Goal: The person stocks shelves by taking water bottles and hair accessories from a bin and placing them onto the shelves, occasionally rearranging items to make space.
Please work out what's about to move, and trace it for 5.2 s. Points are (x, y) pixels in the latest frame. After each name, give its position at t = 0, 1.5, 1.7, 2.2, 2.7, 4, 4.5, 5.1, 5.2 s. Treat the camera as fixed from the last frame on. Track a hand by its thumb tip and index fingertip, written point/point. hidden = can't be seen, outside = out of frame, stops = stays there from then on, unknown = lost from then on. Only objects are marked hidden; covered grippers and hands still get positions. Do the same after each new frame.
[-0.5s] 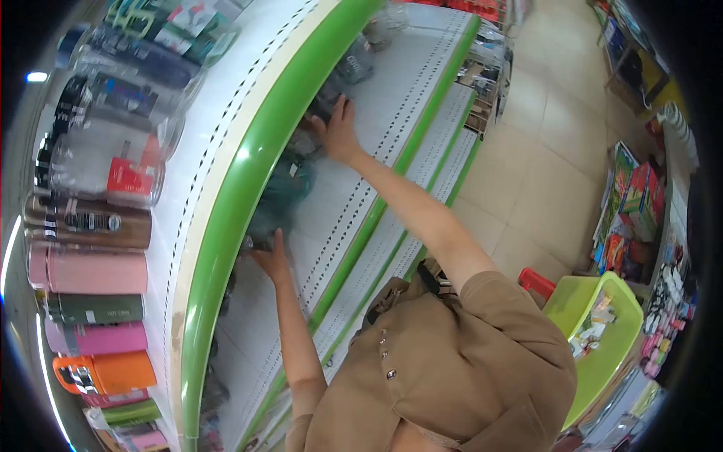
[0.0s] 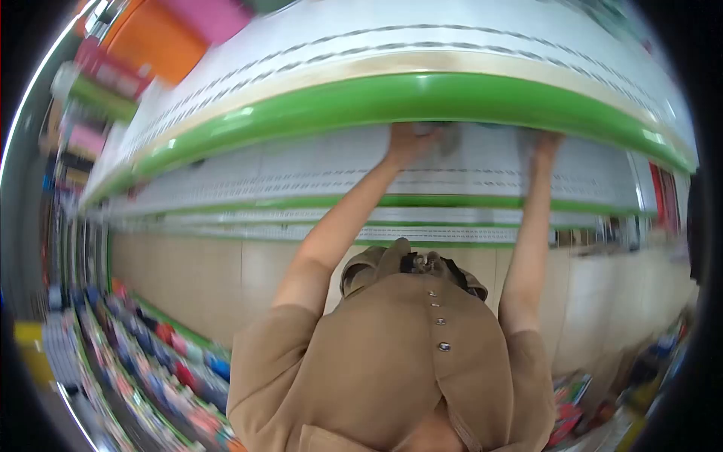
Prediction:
green hair claw clip on white card: hidden hidden hidden (458, 416) (458, 416) (449, 420) (467, 450) (532, 417) (536, 409)
left hand: (441, 134)/(413, 101) (331, 295)/(341, 258) (354, 301)/(369, 273) (467, 366)/(478, 352) (468, 434)/(476, 432) (517, 415)/(517, 418) (496, 451)/(498, 451) (529, 430)/(534, 428) (533, 422)/(537, 420)
right hand: (534, 123)/(560, 116) (335, 295)/(325, 272) (353, 319)/(348, 292) (452, 400)/(466, 369) (459, 447)/(469, 436) (463, 421)/(446, 416) (477, 451)/outside (482, 427)/(470, 431) (488, 420)/(474, 427)

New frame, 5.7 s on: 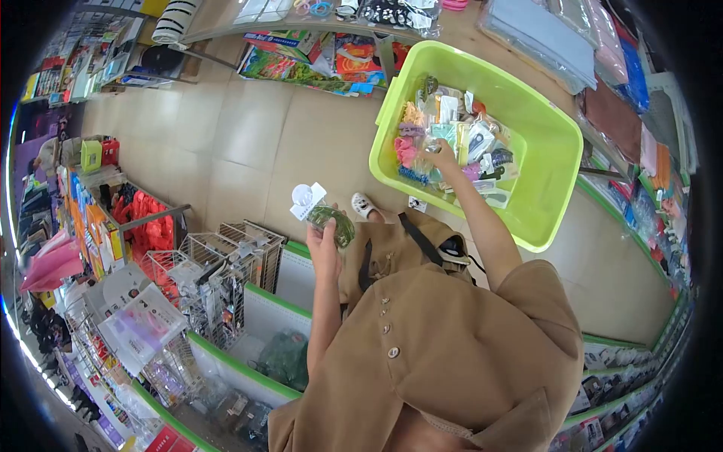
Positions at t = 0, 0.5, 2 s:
green hair claw clip on white card: (327, 220) (277, 190) (262, 32)
dark olive hair claw clip in plastic wrap: (429, 87) (429, 87) (461, 81)
left hand: (332, 220)/(324, 206) (276, 193)/(272, 177) (257, 23)/(263, 19)
right hand: (421, 155)/(433, 142) (417, 156)/(439, 145) (465, 86)/(477, 96)

